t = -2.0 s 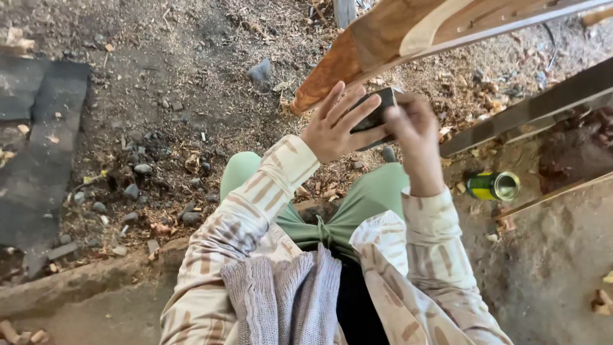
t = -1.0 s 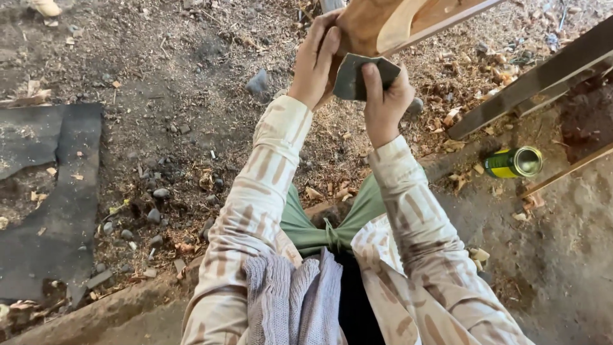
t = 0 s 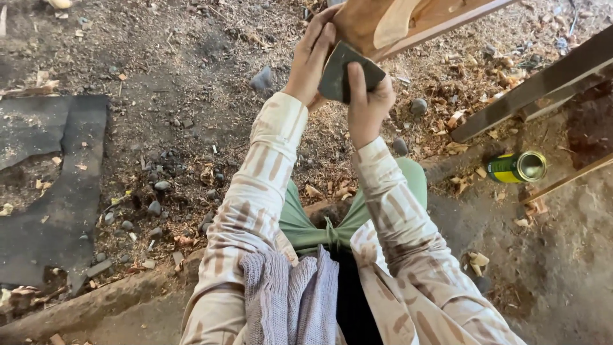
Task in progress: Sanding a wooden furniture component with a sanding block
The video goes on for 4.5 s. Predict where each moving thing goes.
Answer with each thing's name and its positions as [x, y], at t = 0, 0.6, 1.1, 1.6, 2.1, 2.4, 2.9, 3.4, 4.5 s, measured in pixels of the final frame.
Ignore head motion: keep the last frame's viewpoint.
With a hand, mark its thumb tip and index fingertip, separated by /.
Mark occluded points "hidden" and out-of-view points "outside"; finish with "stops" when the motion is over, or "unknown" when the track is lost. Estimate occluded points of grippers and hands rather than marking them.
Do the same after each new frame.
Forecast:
dark sanding block: [349, 74] [341, 117] [377, 72] [353, 84] [364, 76] [364, 68] [358, 61] [382, 55] [378, 63]
carved wooden furniture panel with leg: [402, 21] [395, 29] [395, 33] [398, 33] [401, 30] [404, 17] [404, 14] [407, 11] [427, 13]
left hand: [333, 31]/[345, 13] [367, 71]/[339, 13] [339, 40]/[344, 20] [344, 41]/[348, 23] [344, 36]/[348, 18] [343, 33]/[345, 15] [338, 37]/[344, 20] [341, 37]/[345, 20] [348, 38]/[351, 20]
right hand: [353, 69]/[354, 75] [343, 106]/[340, 104] [376, 65]/[386, 68] [357, 74]/[359, 74] [362, 65]/[381, 73] [360, 56]/[384, 57] [360, 46]/[382, 68] [374, 42]/[419, 11] [376, 50]/[416, 21]

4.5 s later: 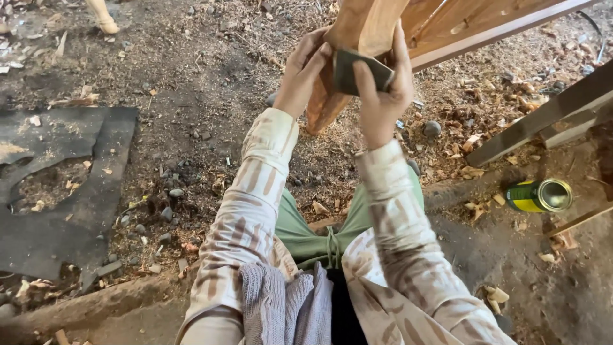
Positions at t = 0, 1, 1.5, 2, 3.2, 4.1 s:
dark sanding block: [361, 74] [389, 112] [376, 108] [343, 92] [348, 86] [345, 123]
carved wooden furniture panel with leg: [407, 27] [392, 45] [393, 38] [385, 37] [383, 36] [380, 43]
left hand: [331, 50]/[338, 35] [343, 71]/[331, 35] [346, 72]/[333, 30] [325, 62]/[323, 56] [317, 52]/[324, 51] [313, 46]/[316, 58]
right hand: [360, 62]/[395, 33] [393, 106]/[399, 106] [380, 99]/[387, 92] [343, 80]/[360, 78] [354, 77]/[372, 81] [352, 108]/[364, 117]

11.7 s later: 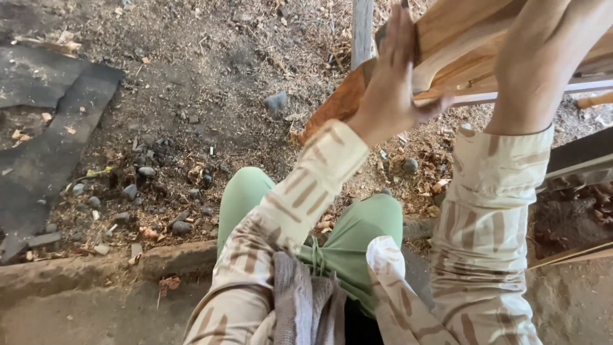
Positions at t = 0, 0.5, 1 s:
dark sanding block: [395, 40] [428, 53] outside
carved wooden furniture panel with leg: hidden [488, 41] [513, 52]
left hand: [457, 98]/[405, 12] [476, 130]/[449, 44] [513, 75]/outside

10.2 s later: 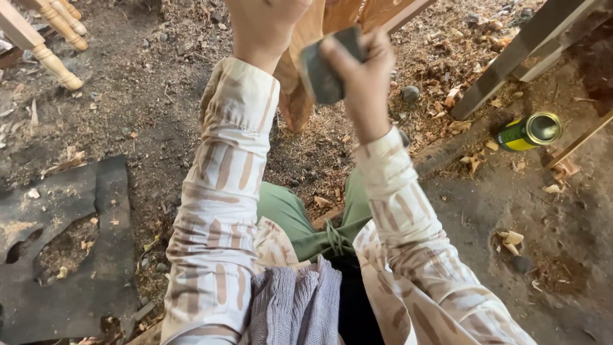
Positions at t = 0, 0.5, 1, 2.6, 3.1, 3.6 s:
dark sanding block: [331, 65] [325, 71] [402, 56] [342, 97] [324, 90] [334, 81]
right hand: [317, 54]/[344, 59] [315, 57]/[345, 58] [403, 33]/[420, 48] [342, 105]/[333, 93] [316, 103]/[331, 74] [326, 89]/[333, 64]

